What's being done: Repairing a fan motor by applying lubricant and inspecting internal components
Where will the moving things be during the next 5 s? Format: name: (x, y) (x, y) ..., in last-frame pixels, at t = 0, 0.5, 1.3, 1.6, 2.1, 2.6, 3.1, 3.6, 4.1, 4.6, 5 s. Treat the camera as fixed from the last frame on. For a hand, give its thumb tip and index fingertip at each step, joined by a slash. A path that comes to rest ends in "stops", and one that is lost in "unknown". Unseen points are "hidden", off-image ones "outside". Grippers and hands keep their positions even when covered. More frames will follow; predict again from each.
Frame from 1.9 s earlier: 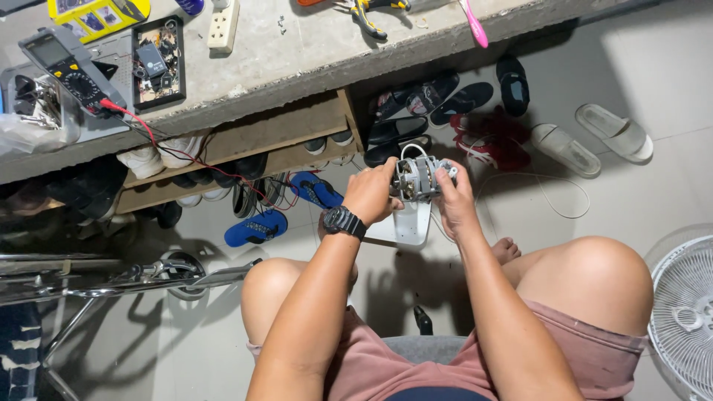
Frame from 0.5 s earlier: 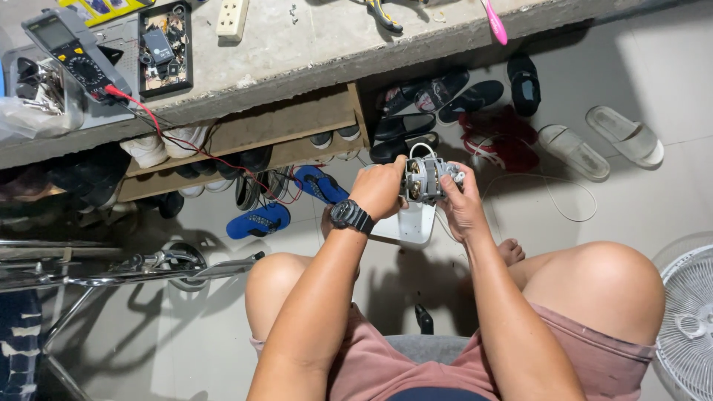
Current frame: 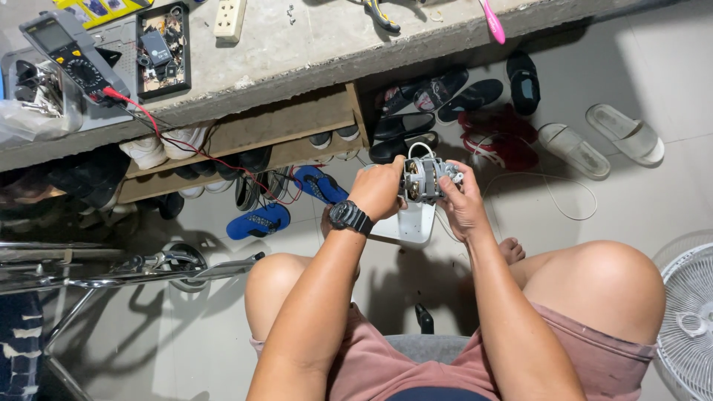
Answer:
metal fan motor on white base: (424, 178) (423, 179) (422, 179) (424, 178) (422, 177) (421, 180) (427, 189) (442, 205) stops
left hand: (402, 207)/(396, 163) (404, 207)/(395, 159) (403, 208)/(396, 150) (398, 184)/(397, 178) (434, 209)/(397, 171) (436, 212)/(394, 163) (440, 218)/(406, 167) (441, 242)/(428, 178) stops
right hand: (439, 174)/(448, 159) (436, 175)/(446, 158) (440, 170)/(447, 159) (439, 172)/(449, 166) (459, 171)/(448, 180) (466, 180)/(444, 190) (460, 168)/(460, 174) (435, 169)/(440, 174) (443, 168)/(443, 168) (433, 174)/(437, 174) (431, 174)/(439, 174)

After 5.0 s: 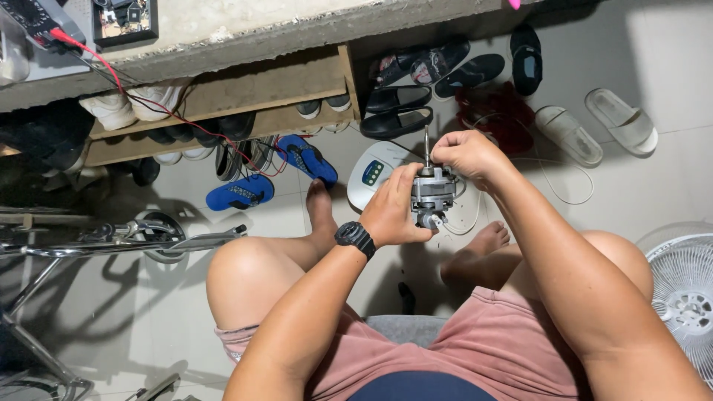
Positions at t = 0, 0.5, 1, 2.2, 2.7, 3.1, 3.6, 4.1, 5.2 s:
metal fan motor on white base: (432, 192) (432, 192) (432, 193) (428, 194) (420, 197) (418, 196) (422, 192) (420, 189) (429, 191)
left hand: (429, 231)/(421, 162) (428, 230)/(421, 162) (423, 230)/(423, 161) (409, 231)/(428, 162) (390, 230)/(428, 167) (381, 220)/(434, 168) (392, 225)/(434, 164) (394, 226)/(429, 161) (420, 235)/(425, 158)
right hand: (426, 158)/(434, 158) (441, 142)/(435, 140) (436, 162)/(430, 154) (460, 144)/(466, 141) (433, 168)/(436, 169) (436, 169)/(441, 172) (451, 140)/(452, 159) (446, 143)/(447, 142) (462, 175)/(455, 145)

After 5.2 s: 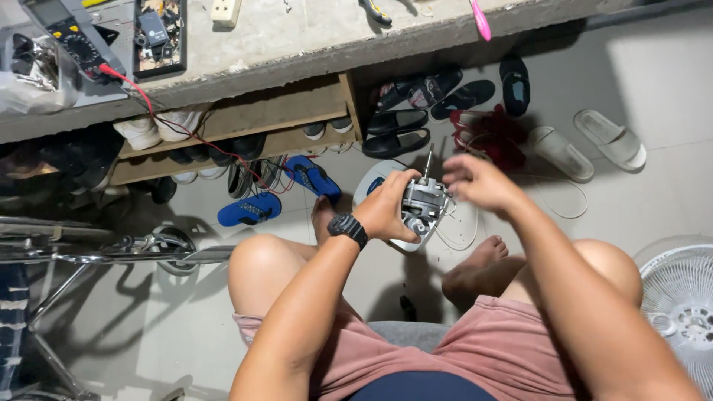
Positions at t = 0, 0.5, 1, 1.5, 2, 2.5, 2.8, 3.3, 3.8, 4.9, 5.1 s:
metal fan motor on white base: (423, 202) (434, 197) (428, 190) (430, 186) (433, 186) (437, 188) (439, 190) (439, 183) (410, 172) stops
left hand: (417, 242)/(419, 173) (436, 227)/(420, 174) (431, 214)/(406, 183) (436, 209)/(407, 186) (386, 174)/(396, 175) (393, 175)/(398, 172) (421, 172)/(424, 186) (431, 170)/(421, 185) (399, 154)/(400, 168) (407, 181)/(384, 167) (408, 188)/(384, 166)
right hand: (454, 188)/(447, 162) (430, 227)/(454, 186) (438, 208)/(449, 180) (439, 205)/(449, 174) (418, 199)/(445, 159) (425, 191)/(451, 165) (427, 192)/(452, 169) (420, 190)/(444, 168) (389, 176)/(425, 157) (417, 196)/(415, 172) (418, 194)/(424, 157)

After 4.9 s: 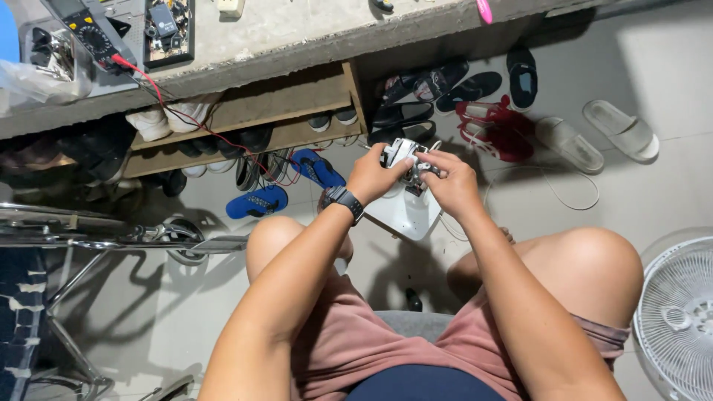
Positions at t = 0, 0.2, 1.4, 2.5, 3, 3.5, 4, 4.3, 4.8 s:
metal fan motor on white base: (409, 162) (412, 157) (411, 162) (428, 181) (431, 183) (425, 184) (434, 181) stops
left hand: (411, 162)/(389, 149) (412, 168)/(389, 149) (417, 173)/(400, 165) (424, 193)/(412, 170) (419, 190)/(411, 170) (415, 193)/(409, 170) (422, 191)/(414, 167) (419, 192)/(410, 173) (422, 194)/(416, 171)
right hand: (421, 176)/(419, 153) (422, 174)/(428, 138) (343, 69)/(338, 57) (453, 91)/(447, 85) (531, 16)/(531, 11) outside outside outside outside

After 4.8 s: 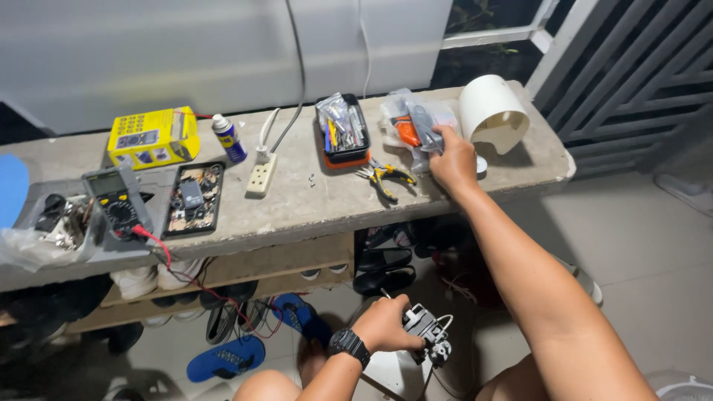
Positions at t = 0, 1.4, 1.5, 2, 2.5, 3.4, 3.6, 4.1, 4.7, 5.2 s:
metal fan motor on white base: (424, 329) (414, 326) (415, 326) (419, 323) (420, 322) (419, 322) (416, 318) (413, 308) (413, 312) (416, 316)
black-handled screwdriver: hidden hidden hidden hidden hidden (480, 216) (479, 276) (468, 318) (464, 325) (455, 310)
clear plastic bags of parts: (421, 125) (524, 145) (530, 139) (531, 144) (531, 144) (531, 144) (531, 144) (531, 144) hidden hidden
long metal screw: hidden hidden hidden (411, 159) (416, 163) (453, 207) (447, 267) (437, 313) (440, 316) (430, 304)
left hand: (417, 343)/(406, 315) (405, 339)/(396, 310) (405, 338)/(396, 309) (417, 337)/(403, 307) (417, 336)/(403, 307) (413, 334)/(401, 304) (413, 330)/(401, 297) (412, 323)/(396, 290) (411, 326)/(394, 290) (414, 328)/(402, 288)
right hand: (436, 152)/(435, 130) (510, 175)/(534, 140) (503, 168)/(517, 147) (415, 174)/(416, 170) (418, 174)/(424, 174) (461, 217)/(459, 218) (455, 278)/(451, 276) (439, 323)/(440, 311) (445, 321)/(442, 315) (437, 312)/(436, 306)

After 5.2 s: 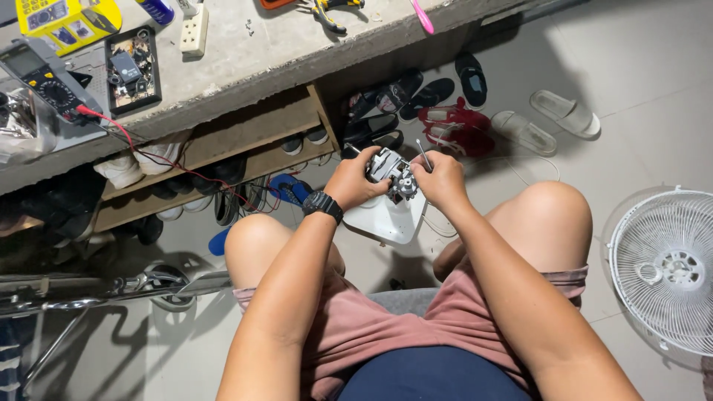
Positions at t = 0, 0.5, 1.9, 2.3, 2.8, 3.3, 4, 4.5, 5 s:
black-handled screwdriver: (426, 158) (420, 155) (424, 170) stops
right hand: (415, 169)/(414, 164) (407, 165)/(406, 160) (429, 178)/(424, 170) (424, 180)/(421, 172) (424, 179)/(420, 171) (427, 177)/(425, 169) (421, 183)/(422, 170) (426, 187)/(427, 171) (433, 177)/(430, 168)

